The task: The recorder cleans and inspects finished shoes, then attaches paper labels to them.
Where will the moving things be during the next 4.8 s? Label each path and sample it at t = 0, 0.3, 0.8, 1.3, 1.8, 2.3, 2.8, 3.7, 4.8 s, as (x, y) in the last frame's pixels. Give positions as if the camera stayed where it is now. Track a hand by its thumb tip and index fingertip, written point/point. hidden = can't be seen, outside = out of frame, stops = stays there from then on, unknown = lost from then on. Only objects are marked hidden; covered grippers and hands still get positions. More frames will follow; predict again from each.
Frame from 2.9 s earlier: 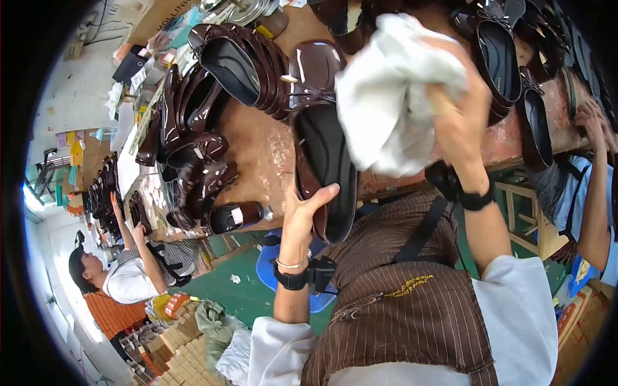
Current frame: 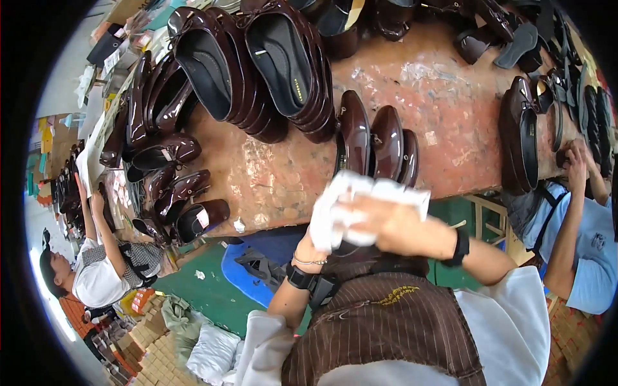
white cleaning cloth: (359, 207) (420, 96) (400, 132) (527, 113) hidden outside stops
stack of glossy brown loafers: (375, 154) (372, 158) (360, 161) (375, 158) (185, 159) (215, 133) stops
bunch of pink and white paper labels: hidden hidden hidden hidden hidden (90, 227) (90, 227) (95, 185) (45, 128)
left hand: (339, 210)/(349, 201) (360, 203)/(352, 175) (370, 191)/(320, 147) (357, 191)/(334, 137) (213, 194)/(193, 182) (167, 183)/(173, 176) (131, 170)/(121, 193) (122, 177)/(120, 177) (63, 144)/(63, 135)
right hand: (374, 212)/(341, 205) (430, 72)/(424, 63) (376, 177)/(360, 159) (578, 104)/(559, 77) unknown

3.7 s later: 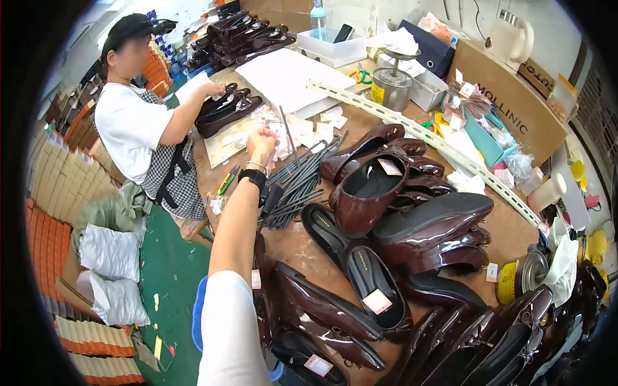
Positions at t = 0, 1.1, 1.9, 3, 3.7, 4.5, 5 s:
stack of glossy brown loafers: (423, 347) (423, 347) (423, 347) outside outside stops
bunch of pink and white paper labels: (270, 130) hidden outside stops
left hand: (276, 142)/(274, 138) (528, 285)/(524, 231) outside outside/(367, 384) outside stops

